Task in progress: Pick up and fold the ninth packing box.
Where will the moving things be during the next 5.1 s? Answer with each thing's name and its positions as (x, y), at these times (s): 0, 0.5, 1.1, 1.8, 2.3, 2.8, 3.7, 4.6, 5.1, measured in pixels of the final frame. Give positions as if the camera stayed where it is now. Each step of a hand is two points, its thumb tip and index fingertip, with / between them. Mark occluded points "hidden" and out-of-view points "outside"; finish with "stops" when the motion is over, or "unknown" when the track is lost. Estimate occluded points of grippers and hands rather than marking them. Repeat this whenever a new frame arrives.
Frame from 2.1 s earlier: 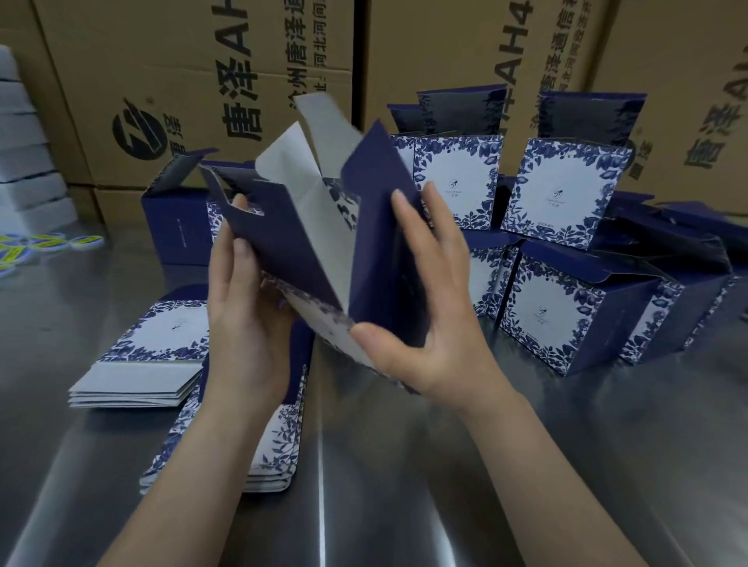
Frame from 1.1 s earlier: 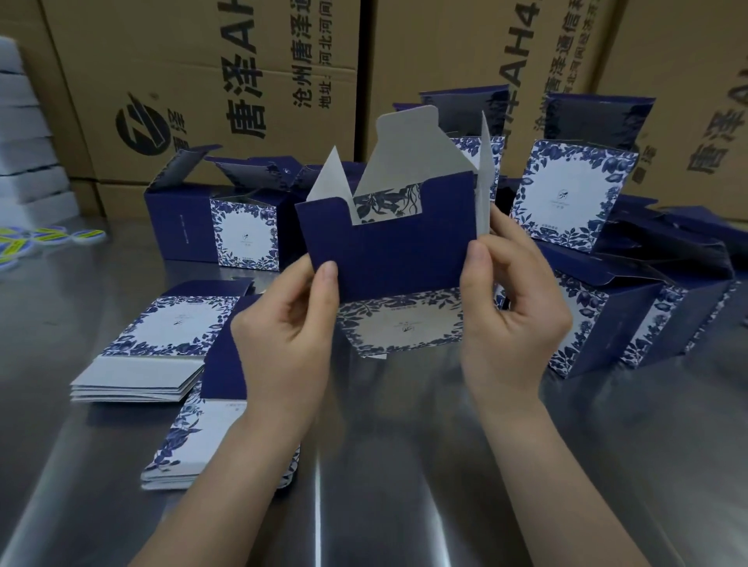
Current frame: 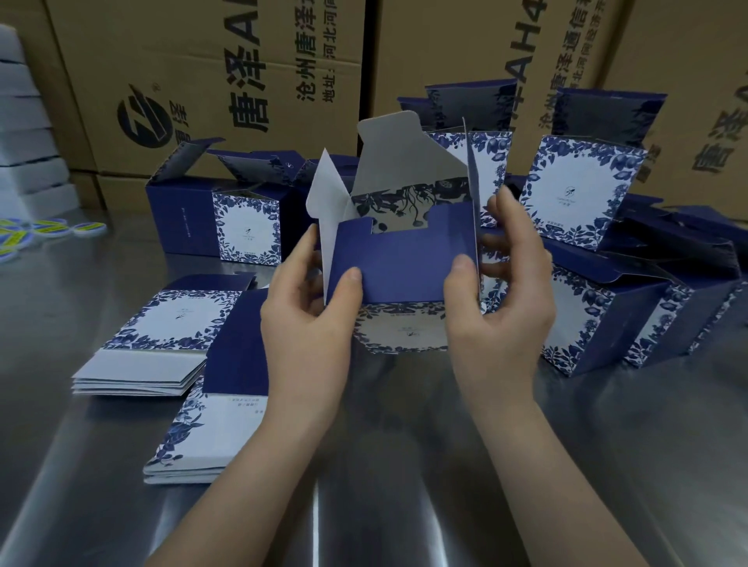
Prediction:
navy and white floral packing box: (401, 248) (409, 248) (349, 243) (367, 267) (369, 271) (368, 267) (366, 287) (369, 297) (368, 304)
left hand: (355, 268)/(323, 219) (343, 271)/(321, 207) (287, 263)/(257, 187) (317, 287)/(311, 208) (324, 289)/(330, 232) (333, 290)/(340, 236) (306, 250)/(317, 220) (302, 257)/(309, 192) (332, 271)/(320, 234)
right hand: (470, 256)/(504, 196) (491, 268)/(511, 203) (410, 269)/(427, 213) (408, 264)/(405, 203) (457, 214)/(409, 163) (416, 235)/(412, 160) (416, 249)/(415, 204) (424, 255)/(409, 219) (394, 282)/(398, 236)

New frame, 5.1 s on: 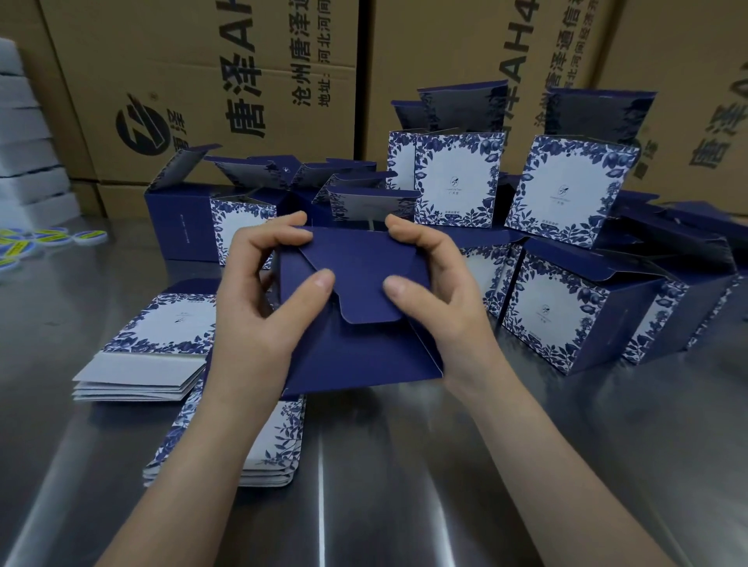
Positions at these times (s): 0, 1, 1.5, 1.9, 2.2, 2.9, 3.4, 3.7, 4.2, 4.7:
navy and white floral packing box: (360, 306) (352, 320) (353, 318) (349, 304) (356, 301) (353, 331) (293, 311) (315, 286) (361, 265) (366, 295)
left hand: (323, 275)/(311, 239) (324, 291)/(313, 227) (327, 289)/(318, 225) (317, 275)/(292, 194) (300, 268)/(289, 181) (290, 258)/(319, 246) (319, 262)/(341, 252) (292, 272)/(311, 215) (289, 246)/(258, 215) (310, 268)/(293, 224)
right hand: (386, 285)/(390, 239) (354, 311)/(385, 248) (357, 305)/(383, 242) (374, 283)/(387, 221) (402, 265)/(406, 208) (421, 246)/(388, 229) (324, 380)/(341, 243) (373, 304)/(393, 249) (446, 264)/(402, 264) (428, 277)/(418, 249)

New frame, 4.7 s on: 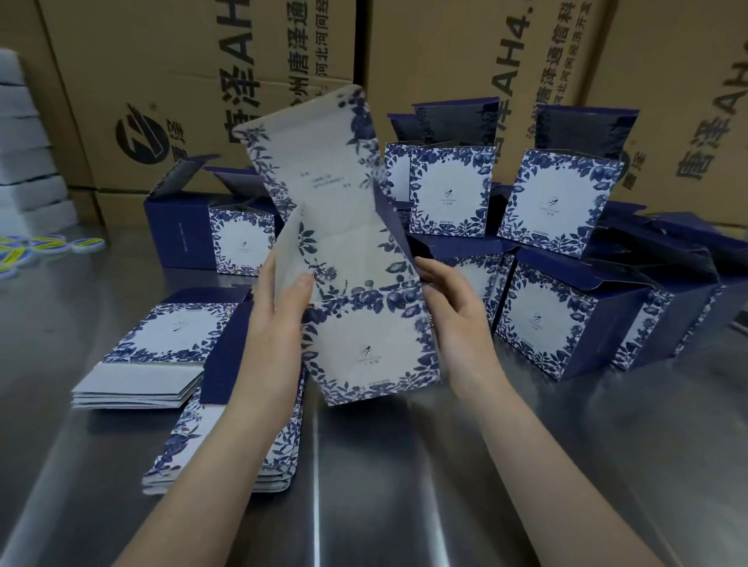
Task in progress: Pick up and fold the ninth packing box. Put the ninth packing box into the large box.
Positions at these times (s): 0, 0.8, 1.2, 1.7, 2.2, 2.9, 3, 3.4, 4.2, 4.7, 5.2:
navy and white floral packing box: (362, 304) (377, 298) (395, 300) (405, 300) (408, 302) (406, 308) (401, 307) (410, 306) (385, 311) (391, 333) (385, 346)
left hand: (309, 278)/(292, 234) (321, 315)/(318, 277) (353, 334)/(327, 276) (352, 345)/(340, 288) (353, 352)/(342, 291) (355, 349)/(340, 293) (353, 354)/(337, 295) (358, 350)/(340, 292) (341, 338)/(311, 261) (324, 287)/(354, 250) (330, 318)/(365, 300)
right hand: (422, 286)/(413, 259) (437, 277)/(437, 228) (385, 336)/(360, 328) (361, 336)/(367, 337) (349, 329)/(363, 319) (343, 354)/(346, 358) (345, 333)/(352, 345) (351, 338)/(362, 347) (446, 259)/(462, 222) (436, 271)/(423, 259) (419, 289)/(424, 273)

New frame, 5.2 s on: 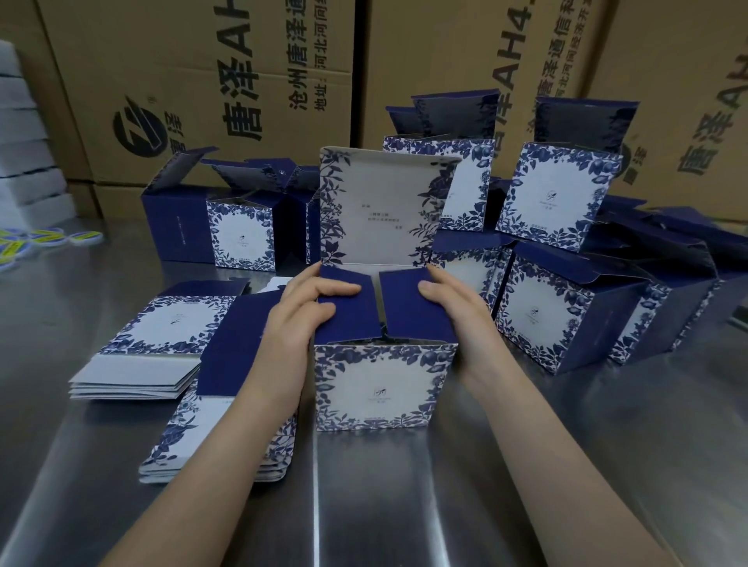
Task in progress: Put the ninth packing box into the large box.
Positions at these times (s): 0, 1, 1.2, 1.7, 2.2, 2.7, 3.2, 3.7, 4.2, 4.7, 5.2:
left hand: (326, 310)/(360, 292) (324, 305)/(341, 303) (332, 292)/(351, 286) (331, 317)/(345, 295) (330, 306)/(315, 242) (318, 302)/(339, 287) (317, 303)/(353, 281) (310, 306)/(350, 282) (326, 294)/(360, 300) (370, 338)/(370, 303) (366, 331)/(379, 314)
right hand: (415, 282)/(420, 266) (417, 309)/(413, 289) (416, 305)/(405, 281) (418, 313)/(405, 283) (419, 299)/(427, 247) (430, 298)/(408, 286) (429, 307)/(393, 277) (419, 302)/(386, 283) (424, 302)/(382, 292) (400, 351)/(388, 307) (398, 335)/(392, 310)

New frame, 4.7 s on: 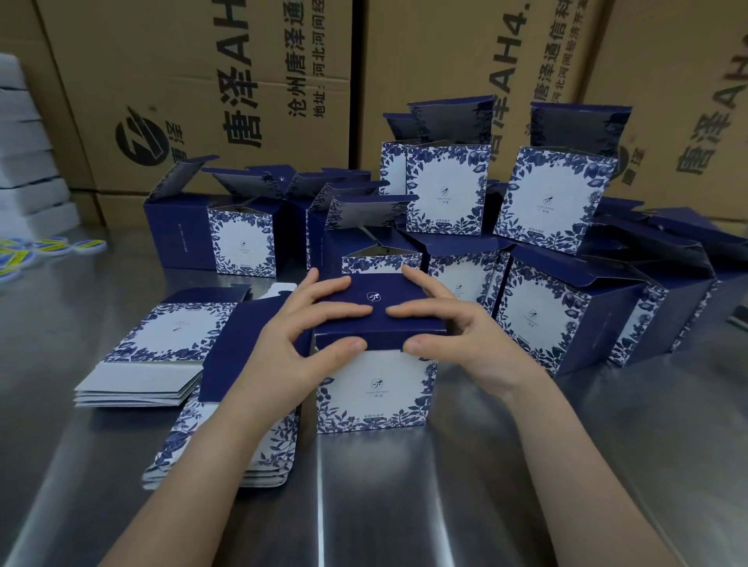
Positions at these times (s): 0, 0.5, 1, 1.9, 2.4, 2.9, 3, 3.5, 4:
left hand: (369, 344)/(369, 309) (365, 337)/(377, 320) (378, 331)/(379, 324) (359, 329)/(371, 314) (383, 330)/(384, 322) (376, 330)/(381, 318) (362, 328)/(373, 315) (350, 321)/(374, 313) (344, 317)/(323, 281)
right hand: (399, 356)/(386, 313) (397, 340)/(390, 315) (397, 335)/(393, 321) (411, 330)/(405, 323) (397, 337)/(400, 324) (389, 335)/(394, 323) (395, 332)/(395, 322) (411, 322)/(400, 316) (399, 332)/(398, 314)

